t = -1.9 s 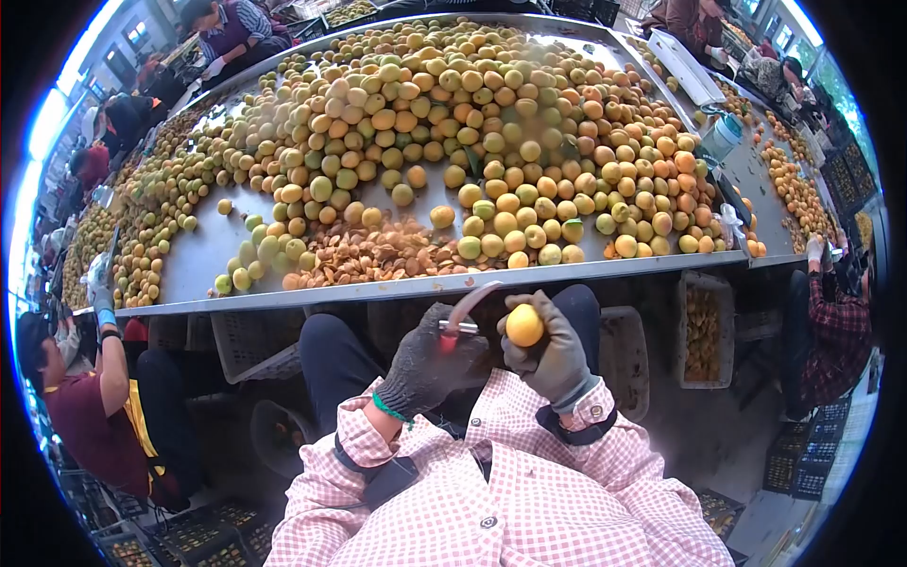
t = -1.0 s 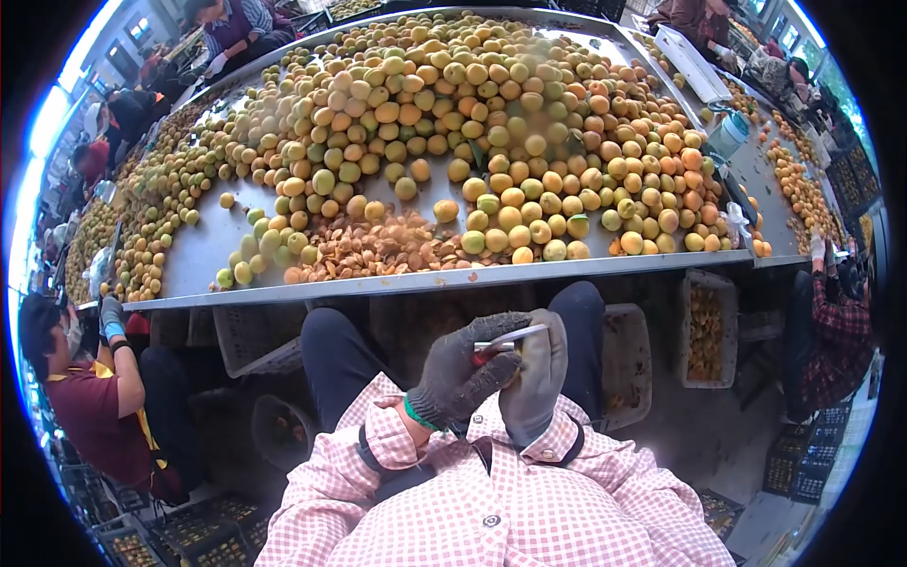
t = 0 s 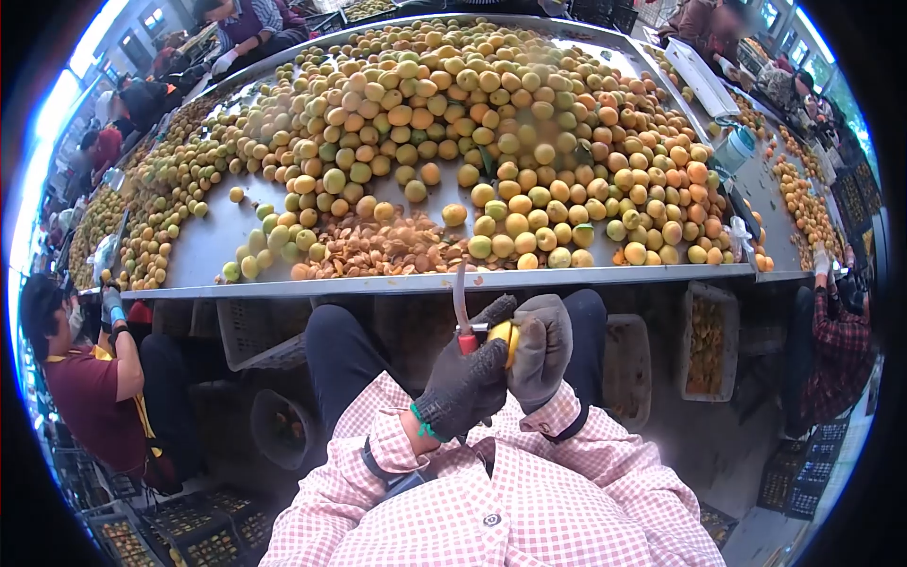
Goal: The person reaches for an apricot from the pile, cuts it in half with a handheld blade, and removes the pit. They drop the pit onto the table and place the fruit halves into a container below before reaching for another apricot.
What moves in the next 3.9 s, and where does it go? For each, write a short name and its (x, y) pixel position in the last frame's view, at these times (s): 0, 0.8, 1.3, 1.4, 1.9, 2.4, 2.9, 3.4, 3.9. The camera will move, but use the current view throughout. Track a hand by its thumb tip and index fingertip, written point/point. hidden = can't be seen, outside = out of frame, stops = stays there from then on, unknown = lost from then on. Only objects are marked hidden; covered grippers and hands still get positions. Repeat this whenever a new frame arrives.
red-handled curved knife: (465, 326) (454, 307) (442, 304) (440, 306) (419, 288) (448, 317) (440, 297) (429, 295) (417, 301)
yellow-orange apricot: (503, 340) (499, 340) (502, 329) (500, 329) (482, 318) (494, 328) (508, 349) (488, 401) (498, 378)
left hand: (483, 355)/(518, 332) (487, 311)/(504, 295) (481, 316)/(491, 295) (487, 320)/(492, 298) (479, 313)/(476, 279) (478, 335)/(474, 295) (483, 321)/(491, 319) (453, 296)/(485, 289) (440, 296)/(479, 294)
right hand: (532, 317)/(521, 326) (518, 323)/(516, 323) (490, 337)/(498, 312) (489, 336)/(494, 315) (487, 331)/(494, 309) (486, 341)/(502, 315) (517, 341)/(498, 334) (490, 370)/(464, 378) (487, 381)/(480, 363)

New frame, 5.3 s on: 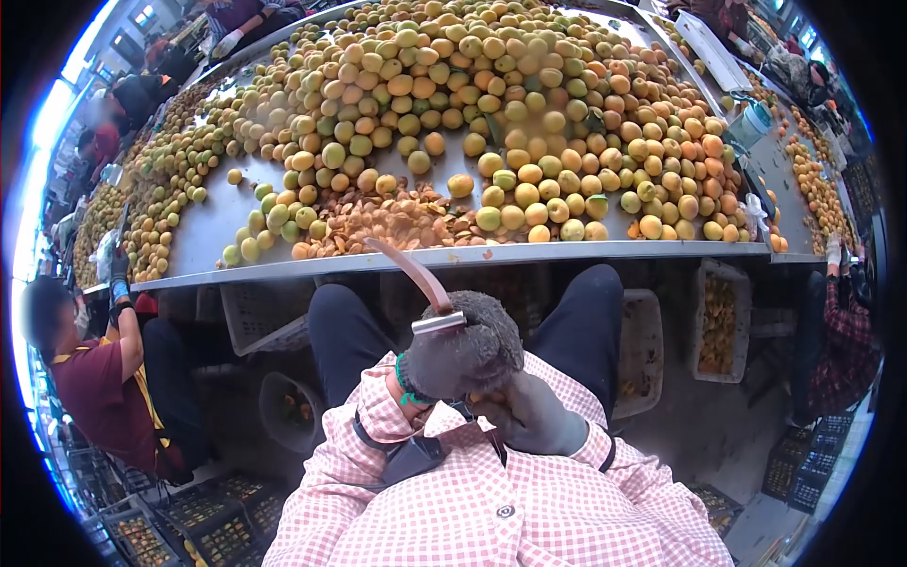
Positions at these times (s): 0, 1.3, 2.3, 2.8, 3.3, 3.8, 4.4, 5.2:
red-handled curved knife: (439, 309) (355, 275) (402, 269) (414, 277) (424, 286) (432, 283) (424, 285) (414, 304)
yellow-green apricot: hidden hidden hidden hidden hidden hidden (442, 152) (468, 249)
left hand: (478, 345)/(492, 333) (368, 267)/(385, 277) (426, 268)/(437, 277) (441, 278)/(449, 289) (449, 289)/(456, 297) (458, 293)/(463, 296) (451, 299)/(455, 290) (425, 316)/(425, 298)
right hand: (474, 410)/(470, 380) (504, 300)/(498, 290) (542, 164)/(541, 141) (538, 186)/(539, 175) (479, 226)/(481, 210) (493, 179)/(478, 163) (452, 155)/(442, 138) (402, 275)/(403, 269)

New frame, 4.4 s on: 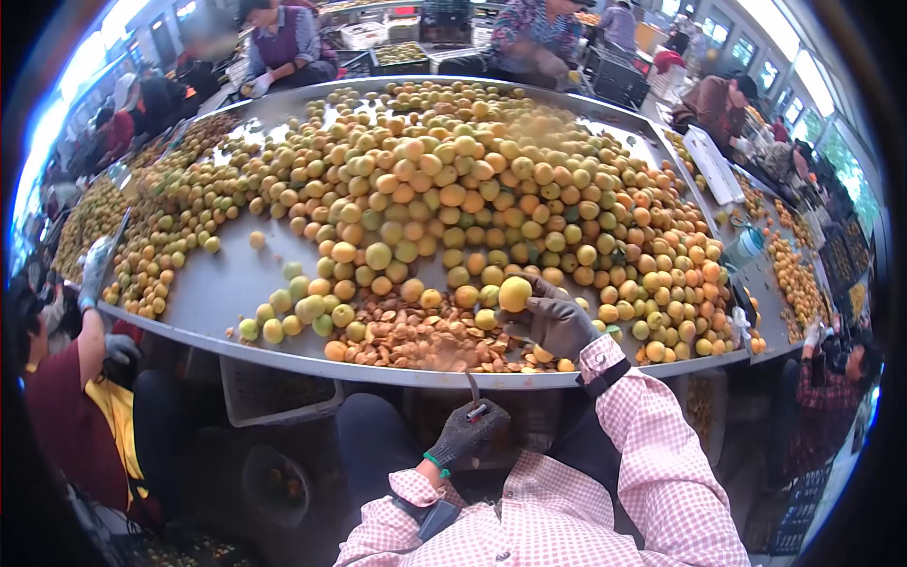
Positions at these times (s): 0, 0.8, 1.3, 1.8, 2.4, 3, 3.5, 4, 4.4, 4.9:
red-handled curved knife: (478, 408) (468, 425) (505, 457) (524, 467) (514, 472) (551, 435) (541, 466) (543, 475) (550, 447) (526, 432)
yellow-green apricot: (514, 293) (538, 390) (551, 454) (548, 472) (542, 472) (570, 439) (602, 451) (596, 463) (585, 441) (602, 422)
left hand: (504, 423)/(505, 414) (480, 437)/(477, 420) (514, 472)/(511, 454) (525, 483)/(521, 460) (519, 485)/(515, 462) (549, 461)/(544, 427) (549, 484)/(551, 451) (543, 480)/(550, 457) (540, 463)/(541, 433) (548, 446)/(548, 425)
right hand: (527, 301)/(512, 276) (469, 405)/(466, 396) (532, 480)/(532, 440) (525, 496)/(533, 458) (523, 488)/(532, 467) (571, 443)/(565, 416) (583, 475)/(592, 435) (574, 490)/(588, 453) (560, 453)/(566, 424) (595, 432)/(596, 398)

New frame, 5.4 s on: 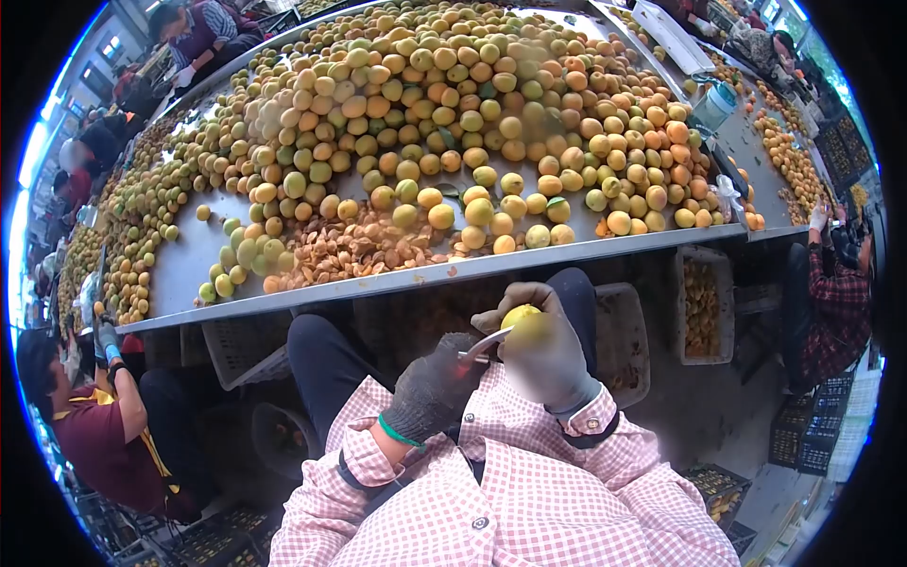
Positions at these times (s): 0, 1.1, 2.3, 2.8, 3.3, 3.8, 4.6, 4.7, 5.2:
red-handled curved knife: (471, 354) (499, 332) (484, 329) (491, 328) (466, 323) (479, 337) (510, 319) (494, 312) (463, 210)
yellow-green apricot: (523, 326) (528, 311) (517, 319) (518, 312) (524, 297) (506, 336) (506, 346) (507, 330) (516, 288)
left hand: (482, 369)/(472, 344) (502, 357)/(486, 316) (477, 346)/(480, 325) (484, 350)/(479, 326) (480, 339)/(465, 319) (504, 370)/(482, 305) (523, 371)/(516, 296) (526, 345)/(508, 280) (484, 251)/(451, 199)
right hand: (498, 355)/(512, 298) (523, 318)/(510, 284) (493, 336)/(506, 282) (500, 334)/(505, 289) (541, 291)/(512, 282) (510, 309)/(498, 309) (485, 338)/(498, 327) (495, 318)/(508, 299) (534, 254)/(511, 270)

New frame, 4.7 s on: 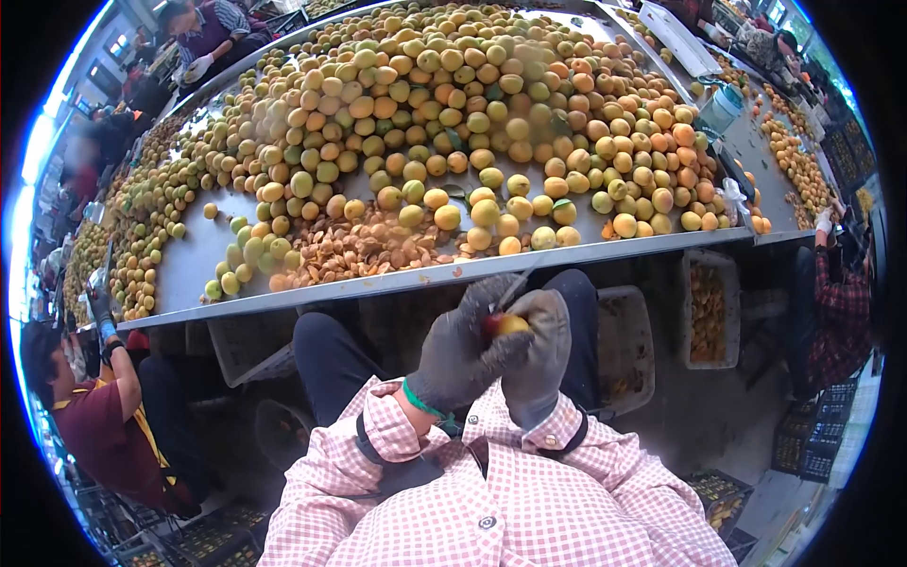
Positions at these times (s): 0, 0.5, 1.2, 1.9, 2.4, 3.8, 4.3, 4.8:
red-handled curved knife: (497, 312) (469, 211) (451, 231) (451, 231) (451, 231) (450, 202) (492, 287) (470, 319)
yellow-green apricot: (510, 330) (521, 289) (527, 332) (506, 333) (521, 341) (550, 267) (529, 287) (549, 310)
left hand: (529, 346)/(512, 280) (489, 252)/(457, 199) (532, 358)/(518, 307) (505, 316)/(494, 282) (544, 351)/(522, 326) (441, 229)/(430, 219) (469, 325)/(463, 298) (490, 357)/(483, 328)
right hand: (499, 318)/(512, 300) (539, 256)/(516, 271) (528, 299)/(514, 306) (513, 279)/(511, 293) (554, 316)/(535, 327) (554, 280)/(534, 234) (550, 263)/(520, 258) (544, 314)/(534, 278)

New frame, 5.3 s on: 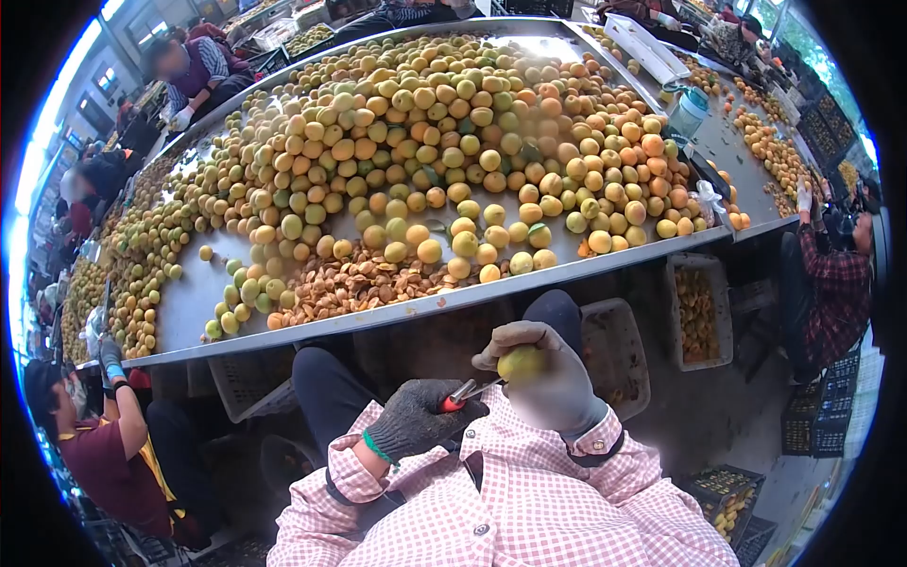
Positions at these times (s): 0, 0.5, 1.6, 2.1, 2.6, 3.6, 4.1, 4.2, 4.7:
red-handled curved knife: (461, 397) (468, 402) (481, 369) (468, 351) (429, 251) hidden hidden hidden hidden
yellow-green apricot: (522, 364) (518, 367) (514, 338) (523, 307) (534, 285) (466, 348) (486, 393) (486, 405) (482, 416)
left hand: (481, 416)/(478, 407) (490, 416)/(485, 405) (506, 387)/(498, 387) (491, 368)/(485, 362) (440, 271)/(417, 247) (469, 376)/(468, 319) (487, 410)/(471, 375) (493, 422)/(472, 385) (513, 437)/(480, 400)
right hand: (505, 394)/(500, 337) (502, 398)/(501, 335) (535, 340)/(494, 309) (551, 292)/(511, 284) (556, 263)/(528, 269) (490, 308)/(453, 324) (487, 368)/(470, 350) (485, 361)/(463, 365) (505, 389)/(490, 397)

